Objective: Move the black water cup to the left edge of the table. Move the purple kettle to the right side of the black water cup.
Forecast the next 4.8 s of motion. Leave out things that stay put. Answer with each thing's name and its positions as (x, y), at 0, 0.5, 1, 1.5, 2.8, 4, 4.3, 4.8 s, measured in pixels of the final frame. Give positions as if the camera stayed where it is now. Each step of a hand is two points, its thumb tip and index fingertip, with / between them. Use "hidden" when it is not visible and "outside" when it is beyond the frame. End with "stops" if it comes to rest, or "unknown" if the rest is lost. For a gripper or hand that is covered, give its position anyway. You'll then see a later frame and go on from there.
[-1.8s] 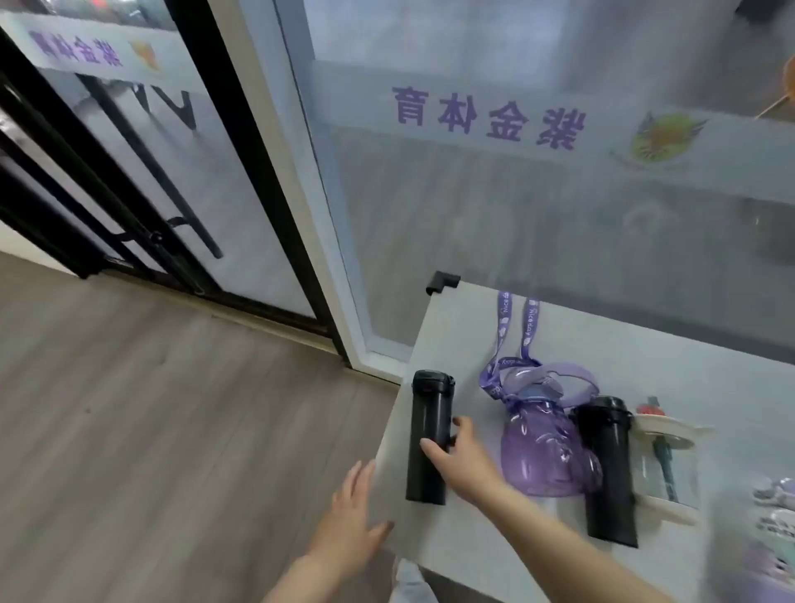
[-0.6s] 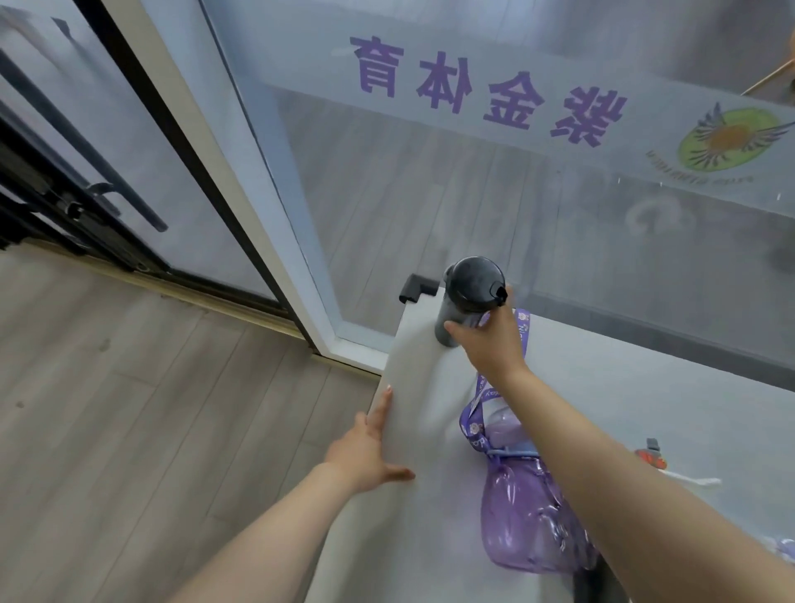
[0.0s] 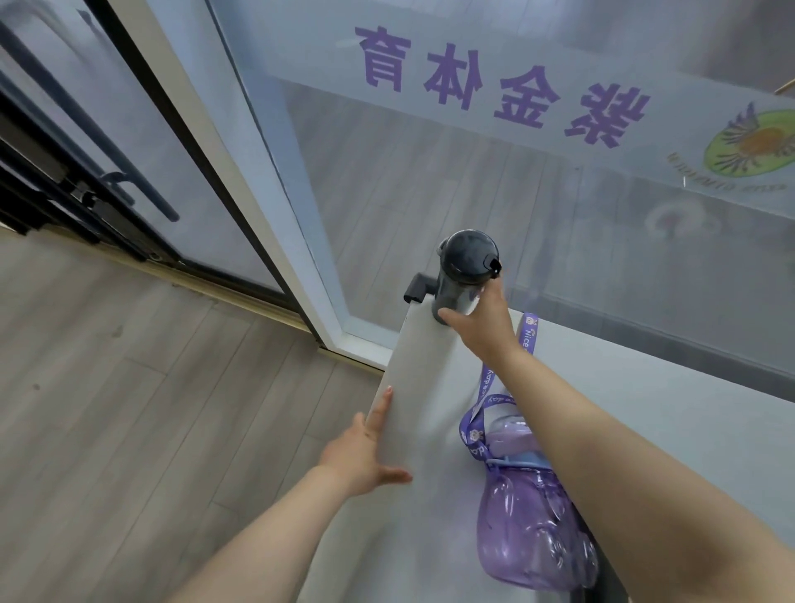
purple kettle with strap: (528, 510) (528, 510) (518, 511) (517, 520) (522, 484) (518, 466) (525, 457) (544, 380)
left hand: (413, 476)/(390, 385) (431, 477)/(424, 424) (447, 579)/(446, 481) (433, 559)/(435, 475) (504, 541)/(499, 480) (523, 516)/(472, 408) (532, 509)/(492, 425) (554, 424)/(528, 360)
right hand: (443, 310)/(477, 269) (560, 412)/(588, 373) (508, 530)/(560, 486) (523, 542)/(540, 521) (662, 546)/(618, 499) (546, 563)/(577, 473) (570, 539)/(583, 457) (618, 355)/(603, 349)

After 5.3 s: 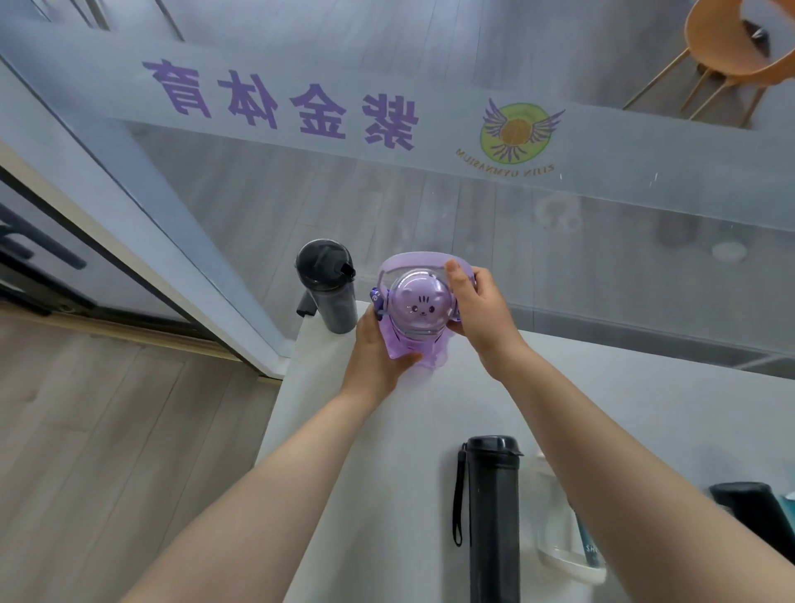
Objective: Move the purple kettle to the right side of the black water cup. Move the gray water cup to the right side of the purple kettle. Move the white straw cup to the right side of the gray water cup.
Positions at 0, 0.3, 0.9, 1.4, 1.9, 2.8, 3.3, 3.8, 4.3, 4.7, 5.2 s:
dark gray water cup with wrist strap: (493, 522) (493, 522) (493, 522) (489, 519) (517, 434) (516, 321) stops
white straw cup: (566, 528) (566, 528) (566, 528) (566, 528) (566, 528) (566, 528) (566, 528) (566, 528) (596, 538) (586, 520) (602, 476)
left hand: (421, 353)/(394, 300) (422, 350)/(393, 295) (396, 428)/(371, 382) (394, 501)/(379, 435) (382, 490)/(378, 441) (376, 487)/(379, 438) (376, 486)/(378, 439) (379, 486)/(377, 441) (452, 504)/(450, 456) (464, 504)/(466, 456) (464, 503)/(466, 455)
right hand: (447, 261)/(445, 278) (447, 252)/(446, 275) (492, 414)/(518, 382) (465, 521)/(506, 485) (485, 457)/(524, 426) (494, 350)/(522, 319) (489, 349)/(516, 317) (552, 393)/(586, 361) (558, 509)/(611, 473) (555, 500)/(591, 480) (550, 482)/(599, 443)

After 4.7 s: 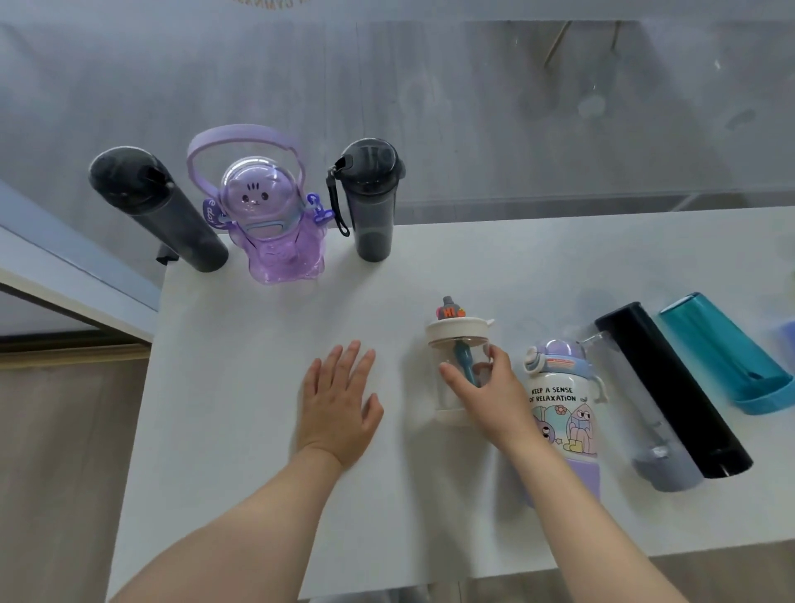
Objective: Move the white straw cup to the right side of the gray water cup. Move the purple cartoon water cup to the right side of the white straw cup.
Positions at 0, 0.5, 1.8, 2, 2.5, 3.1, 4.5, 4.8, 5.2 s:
white straw cup: (461, 366) (461, 315) (444, 222) (444, 213) stops
purple cartoon water cup: (564, 416) (564, 416) (564, 416) (564, 416) (564, 416) (555, 430) (541, 385) (544, 405) (549, 438)
right hand: (442, 364)/(483, 342) (431, 346)/(476, 300) (418, 252)/(464, 213) (418, 245)/(464, 207) (425, 254)/(479, 214) (530, 401)/(548, 347) (518, 410)/(581, 369) (509, 448)/(593, 396) (507, 466)/(550, 432)

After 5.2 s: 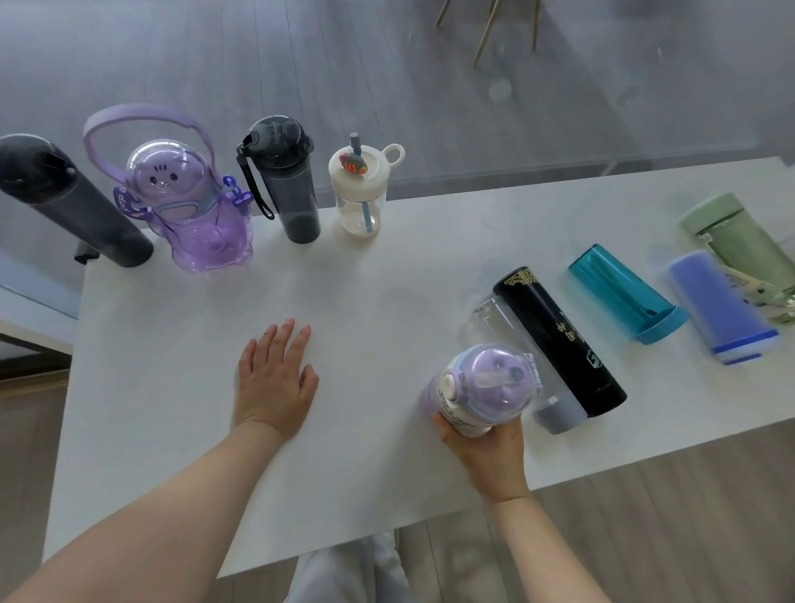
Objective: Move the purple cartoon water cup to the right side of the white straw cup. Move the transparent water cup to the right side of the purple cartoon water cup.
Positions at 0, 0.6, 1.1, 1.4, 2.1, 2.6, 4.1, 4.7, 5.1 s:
purple cartoon water cup: (481, 389) (458, 283) (444, 195) (439, 170) (438, 160) (439, 157) (448, 167) stops
transparent cup with gray lid: (528, 361) (528, 361) (528, 361) (528, 361) hidden hidden (547, 365) (548, 369) (557, 331)
black thermos: (560, 341) (560, 341) (560, 341) (560, 341) (560, 341) (560, 341) (566, 328) (585, 330) (583, 327)
left hand: (305, 368)/(302, 333) (313, 363)/(308, 326) (311, 364)/(308, 327) (312, 365)/(310, 327) (313, 366)/(311, 326) (313, 367)/(311, 327) (531, 428)/(560, 370) (533, 422)/(551, 370) (550, 351)/(530, 298)
right hand: (432, 409)/(476, 379) (416, 315)/(478, 277) (409, 235)/(460, 202) (411, 211)/(460, 183) (408, 200)/(456, 173) (406, 202)/(453, 178) (595, 385)/(608, 327) (618, 381)/(636, 324) (621, 370)/(631, 323)

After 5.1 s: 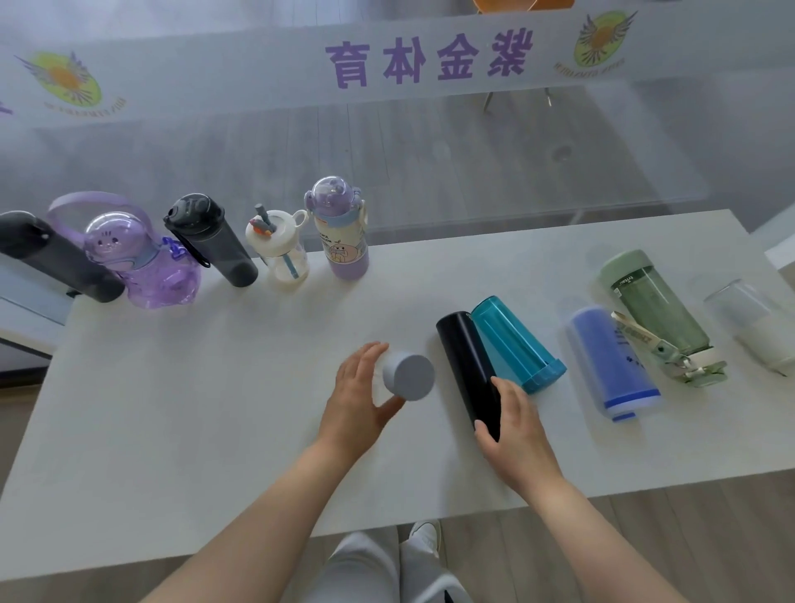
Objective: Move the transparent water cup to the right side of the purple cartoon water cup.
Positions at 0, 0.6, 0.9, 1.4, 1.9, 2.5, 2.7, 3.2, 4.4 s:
transparent cup with gray lid: (397, 377) (373, 346) stops
black thermos: (472, 373) (470, 376) (476, 386) (481, 389) (499, 399) (511, 367) (491, 348) (478, 350) (477, 342)
teal water cup: (518, 344) (518, 344) (518, 344) (518, 344) (518, 344) (518, 344) (518, 344) (518, 344) (553, 348)
left hand: (403, 395)/(385, 346) (391, 377)/(372, 338) (378, 421)/(354, 392) (458, 442)/(469, 387) (485, 429)/(499, 374) (495, 389)/(485, 340) (487, 371)/(477, 340) (469, 393)/(452, 347) (438, 473)/(428, 399)
right hand: (477, 417)/(496, 373) (479, 420)/(493, 376) (485, 424)/(506, 385) (483, 451)/(509, 411) (509, 430)/(518, 412) (493, 388)/(517, 332) (479, 358)/(498, 314) (491, 377)/(513, 328) (542, 361)/(592, 327)

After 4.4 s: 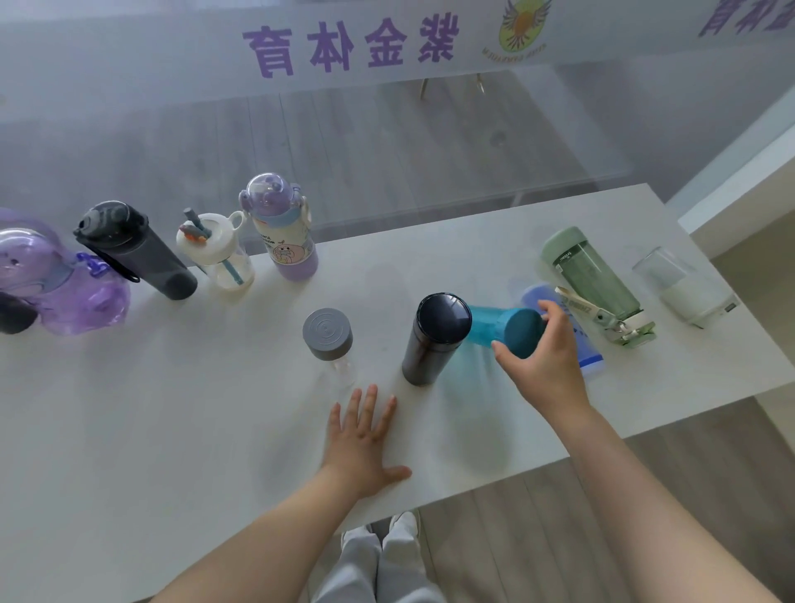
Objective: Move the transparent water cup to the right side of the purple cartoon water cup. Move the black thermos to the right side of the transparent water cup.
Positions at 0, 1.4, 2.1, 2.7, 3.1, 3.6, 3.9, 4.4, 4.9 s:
transparent cup with gray lid: (333, 351) (333, 351) (346, 306) (345, 218) (342, 208) stops
black thermos: (435, 338) (435, 338) (435, 338) (435, 338) (435, 338) (435, 338) (435, 338) (435, 338) (427, 313)
teal water cup: (506, 328) (494, 314) stops
left hand: (409, 464)/(391, 393) (284, 451)/(252, 401) (232, 393)/(210, 357) (229, 402)/(213, 368) (225, 402)/(213, 367) (225, 403)/(213, 367) (216, 400)/(211, 369) (290, 413)/(292, 379) (331, 389)/(326, 357)
right hand: (496, 342)/(538, 304) (396, 439)/(397, 415) (328, 331)/(358, 315) (332, 250)/(359, 232) (331, 244)/(360, 223) (338, 260)/(376, 238) (348, 321)/(359, 294) (410, 403)/(421, 399) (404, 358)/(429, 344)

